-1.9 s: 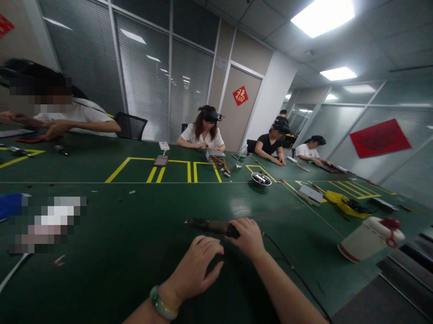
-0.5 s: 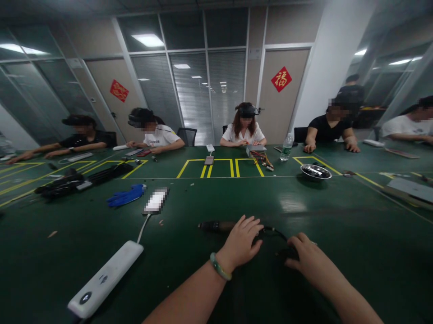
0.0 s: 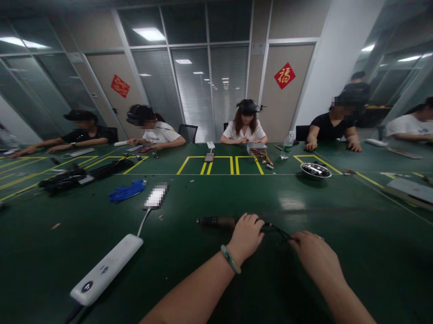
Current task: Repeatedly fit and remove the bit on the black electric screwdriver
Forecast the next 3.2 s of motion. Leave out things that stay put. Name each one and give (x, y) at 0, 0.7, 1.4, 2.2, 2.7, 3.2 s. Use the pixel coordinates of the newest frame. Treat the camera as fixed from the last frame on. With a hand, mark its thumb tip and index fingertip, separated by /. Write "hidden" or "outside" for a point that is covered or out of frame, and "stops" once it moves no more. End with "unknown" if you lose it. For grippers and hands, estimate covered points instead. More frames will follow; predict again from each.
right hand: (293, 239)/(291, 243) (277, 223)/(275, 221) (274, 229)/(273, 229) stops

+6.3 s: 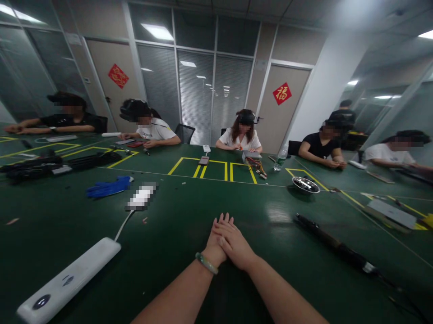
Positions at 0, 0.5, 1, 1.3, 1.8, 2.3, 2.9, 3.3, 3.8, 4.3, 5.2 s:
black corded electric screwdriver: (334, 244) (334, 244) (334, 244) (334, 244) (338, 242) (337, 245) (239, 237) (229, 243) (233, 241) (237, 241) (220, 239)
left hand: (230, 237)/(236, 223) (230, 237)/(235, 222) (238, 233)/(234, 219) (238, 233)/(234, 219) unknown
right hand: (218, 239)/(211, 230) (220, 240)/(213, 228) (308, 223)/(308, 215) (353, 248)/(354, 243) (333, 246)/(339, 238) (332, 247)/(337, 240) (244, 239)/(243, 229) (239, 247)/(240, 227) (273, 262)/(274, 254) (283, 254)/(281, 253) (253, 250)/(252, 250)

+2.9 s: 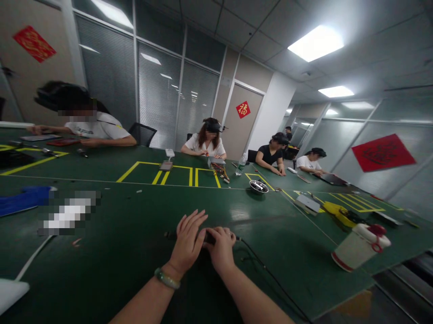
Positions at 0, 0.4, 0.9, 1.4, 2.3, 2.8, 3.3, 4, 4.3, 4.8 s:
black corded electric screwdriver: (201, 237) (191, 243) (195, 241) (197, 240) (180, 242) (182, 240) (181, 239) (180, 241) stops
left hand: (201, 229)/(207, 216) (200, 228)/(206, 218) (218, 250)/(222, 237) (218, 250)/(222, 238) (207, 251)/(210, 245) stops
right hand: (206, 239)/(207, 230) (202, 249)/(203, 229) (232, 255)/(233, 248) (240, 246)/(238, 246) (214, 248)/(214, 249) (216, 249)/(214, 249) (216, 249)/(215, 250) (215, 247)/(214, 250) stops

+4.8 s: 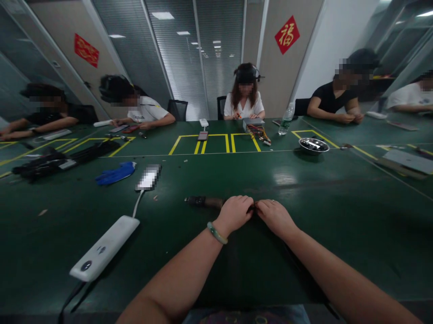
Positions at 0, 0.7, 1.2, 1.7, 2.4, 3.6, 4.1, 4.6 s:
black corded electric screwdriver: (221, 203) (258, 197) (297, 197) (353, 196) (353, 196) hidden (296, 182) (225, 204)
left hand: (252, 211)/(252, 209) (247, 203)/(251, 199) (252, 208)/(251, 196) (249, 208)/(249, 194) (247, 214)/(249, 197) (250, 208)/(250, 194) (249, 197)/(251, 182) (248, 200)/(255, 191)
right hand: (259, 210)/(256, 210) (296, 199)/(296, 199) unknown

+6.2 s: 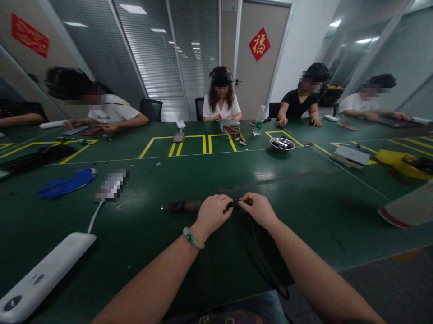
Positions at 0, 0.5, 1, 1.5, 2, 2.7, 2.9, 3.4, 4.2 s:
black corded electric screwdriver: (200, 206) (200, 205) (199, 204) (198, 204) (198, 205) (292, 190) (297, 191) (291, 190) (291, 190)
left hand: (232, 208)/(233, 203) (233, 207)/(234, 204) (232, 207)/(233, 204) (232, 206)/(235, 204) (232, 206)/(235, 196) (225, 206)/(225, 188) (222, 205)/(218, 191) (220, 206)/(217, 192) (219, 210)/(219, 194)
right hand: (240, 202)/(240, 203) (240, 206)/(241, 208) (238, 206)/(240, 209) (240, 205)/(238, 207) (239, 202)/(236, 202) (330, 209)/(329, 210) (335, 213)/(337, 216) (228, 197)/(226, 184) (204, 215)/(199, 202)

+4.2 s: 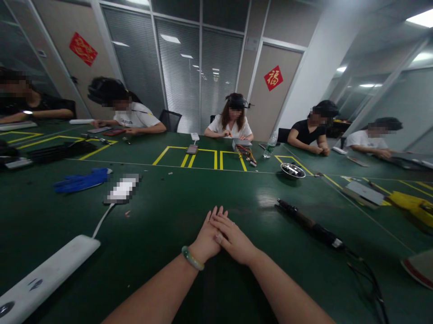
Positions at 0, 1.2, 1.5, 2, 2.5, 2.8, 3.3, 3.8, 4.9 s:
black corded electric screwdriver: (309, 224) (307, 222) (307, 222) (244, 221) (202, 226) (202, 227) (206, 227) stops
right hand: (215, 238)/(210, 221) (315, 232)/(322, 227) (313, 231)/(320, 229) (252, 228)/(256, 220) (222, 227)/(218, 216) (251, 244)/(254, 238) (245, 244)/(245, 244) (247, 230)/(247, 226) (247, 233)/(246, 236)

